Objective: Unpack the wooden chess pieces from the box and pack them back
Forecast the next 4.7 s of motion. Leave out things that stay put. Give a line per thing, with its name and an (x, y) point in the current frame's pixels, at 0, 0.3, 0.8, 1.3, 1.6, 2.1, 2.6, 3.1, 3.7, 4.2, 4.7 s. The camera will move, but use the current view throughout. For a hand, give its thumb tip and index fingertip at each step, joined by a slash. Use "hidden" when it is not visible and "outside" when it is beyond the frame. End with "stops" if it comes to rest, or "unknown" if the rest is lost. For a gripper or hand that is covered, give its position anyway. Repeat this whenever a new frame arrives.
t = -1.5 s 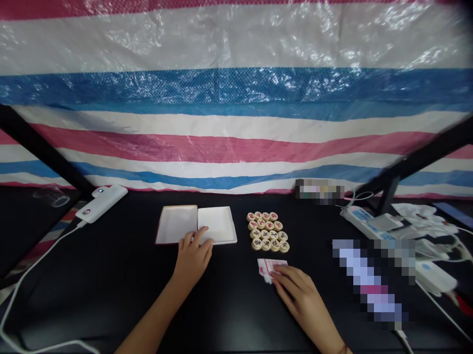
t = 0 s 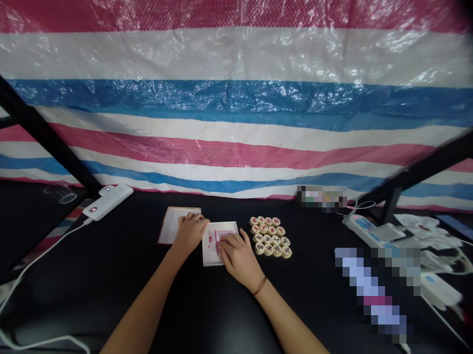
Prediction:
red-edged box lid: (177, 225) (177, 224) (170, 226) stops
white box base: (221, 243) (223, 246) (223, 246) (223, 246) (224, 254) (229, 258) stops
folded red-lined chessboard sheet: (221, 242) (230, 260) stops
round wooden chess piece: (253, 220) hidden hidden hidden (223, 237) (223, 235) (213, 239) (214, 240) (211, 240) hidden hidden
round wooden chess piece: (260, 220) (260, 220) (260, 220) (260, 220) (260, 220) (260, 220) (260, 220) hidden hidden (230, 233) (238, 233)
left hand: (206, 224)/(209, 226) (198, 223)/(202, 214) (196, 221)/(202, 214) (199, 222)/(203, 217) (208, 233)/(215, 229) (214, 244)/(218, 232) (214, 245)/(219, 230) (214, 242)/(222, 234) (217, 240)/(218, 224) (223, 241)/(229, 232) (223, 244)/(225, 246)
right hand: (222, 248)/(216, 249) (248, 223)/(244, 216) (251, 221)/(249, 220) (225, 238)/(222, 232) (224, 241)/(217, 233) (224, 240)/(218, 234) (222, 241)/(215, 234) (253, 218)/(257, 216) (256, 221)/(258, 217) (224, 238)/(226, 229) (236, 238)/(234, 232)

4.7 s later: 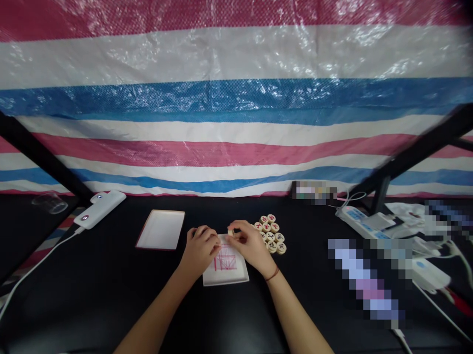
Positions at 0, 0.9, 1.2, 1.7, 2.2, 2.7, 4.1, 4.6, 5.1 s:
round wooden chess piece: (231, 232) (214, 239) stops
round wooden chess piece: (264, 219) (264, 219) (264, 218) (261, 214) (228, 232) (234, 232) hidden hidden hidden
round wooden chess piece: (271, 218) (271, 218) (271, 218) (271, 218) (271, 218) (271, 218) (271, 217) (237, 232) (252, 222)
left hand: (217, 244)/(220, 246) (211, 247)/(219, 234) (212, 247)/(218, 233) (215, 242)/(218, 227) (223, 240)/(227, 232) (223, 243)/(225, 245) (224, 244)/(231, 238) (229, 241)/(235, 231) (232, 244)/(234, 245)
right hand: (229, 237)/(228, 231) (227, 241)/(225, 240) (264, 218)/(261, 215) (261, 217)/(257, 213) (226, 234)/(227, 221) (237, 237)/(232, 230) (269, 219)/(270, 215) (233, 236)/(233, 226) (250, 223)/(251, 219)

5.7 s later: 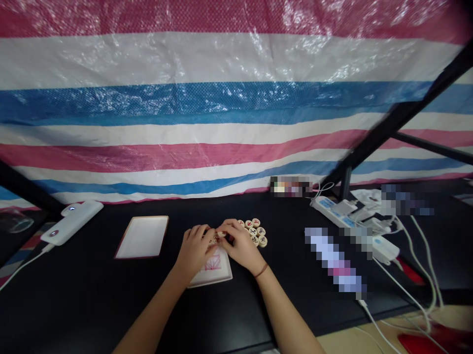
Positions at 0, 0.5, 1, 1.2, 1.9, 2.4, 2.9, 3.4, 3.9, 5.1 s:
white box base: (208, 261) (208, 261) (210, 260) (210, 261) (210, 261) (209, 261) (209, 250) stops
round wooden chess piece: (233, 225) (233, 225) (232, 226) (232, 226) (210, 231) (212, 230) (209, 233) (203, 238) (209, 235) (192, 242)
left hand: (213, 243)/(215, 234) (206, 245)/(208, 231) (203, 245)/(205, 230) (197, 248)/(198, 230) (201, 243)/(203, 226) (189, 254)/(194, 238) (190, 244)/(193, 226) (203, 243)/(208, 231) (191, 244)/(192, 244) (186, 239)/(189, 234)
right hand: (223, 236)/(217, 232) (221, 241)/(214, 240) (225, 236)/(222, 234) (237, 222)/(235, 217) (209, 232)/(209, 224) (210, 233)/(210, 227) (208, 238)/(207, 231) (201, 242)/(204, 235) (208, 235)/(211, 231) (197, 248)/(195, 246)

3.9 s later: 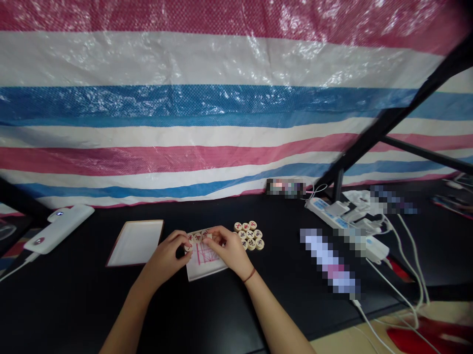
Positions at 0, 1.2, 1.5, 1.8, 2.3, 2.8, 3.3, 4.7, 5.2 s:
round wooden chess piece: (206, 239) (189, 248) stops
round wooden chess piece: (238, 226) (238, 226) (238, 226) (237, 225) (235, 224) (235, 223) (234, 222) (222, 228) (221, 229)
left hand: (188, 249)/(189, 249) (182, 244)/(185, 238) (183, 244)/(186, 239) (184, 231)/(185, 226) (186, 226)/(189, 223) (187, 227)/(190, 225) (189, 229)/(192, 226) (197, 234)/(197, 233) (195, 232)/(200, 226)
right hand: (205, 240)/(208, 236) (194, 253)/(192, 251) (193, 255)/(189, 249) (229, 226)/(228, 221) (232, 225)/(234, 223) (232, 228)/(234, 224) (235, 226)/(233, 221) (220, 226)/(220, 226) (219, 228)/(218, 227)

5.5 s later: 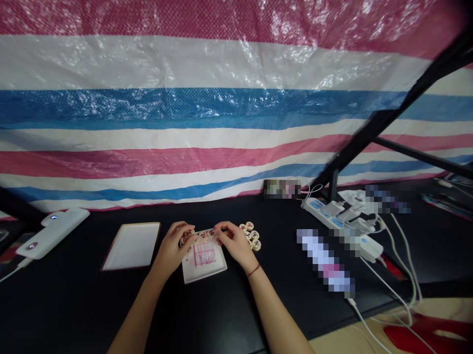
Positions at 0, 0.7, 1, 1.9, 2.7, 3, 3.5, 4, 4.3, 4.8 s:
round wooden chess piece: (217, 231) (221, 230) (224, 226) (197, 248) stops
round wooden chess piece: (242, 226) (242, 226) (242, 226) (242, 226) (242, 226) (241, 226) (238, 222) (235, 224) (210, 233) (219, 226)
left hand: (191, 235)/(194, 228) (193, 239)/(197, 235) (200, 249)/(205, 248) (191, 255)/(198, 233) (196, 250)/(198, 230) (198, 248)/(202, 230) (197, 249)/(202, 231) (198, 250)/(202, 230) (204, 244)/(206, 228) (196, 238)/(198, 236)
right hand: (216, 229)/(215, 230) (218, 228)/(218, 225) (223, 230)/(221, 222) (197, 254)/(199, 251) (206, 250)/(200, 240) (238, 225)/(238, 223) (241, 228)/(237, 223) (235, 225)/(234, 222) (210, 233)/(212, 229) (217, 226)/(217, 223)

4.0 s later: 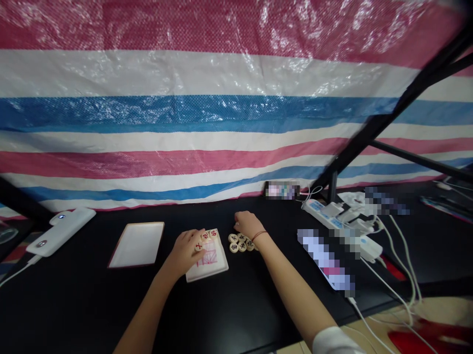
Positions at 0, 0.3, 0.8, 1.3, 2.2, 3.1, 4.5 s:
round wooden chess piece: (237, 224) (213, 232) (222, 225) (224, 226) (208, 245) hidden hidden
round wooden chess piece: (251, 225) (251, 225) (251, 225) (251, 225) (251, 225) (249, 224) (226, 232)
left hand: (201, 249)/(205, 230) (208, 243)/(210, 227) (200, 237)/(201, 234) (210, 253)/(211, 255) (202, 248)/(207, 233) (208, 247)/(211, 232) (216, 251)/(217, 249)
right hand: (237, 225)/(236, 222) (214, 232)/(215, 228) (220, 225)/(220, 222) (223, 231)/(222, 224) (210, 249)/(208, 245) (245, 223)/(246, 220) (224, 237)/(223, 231)

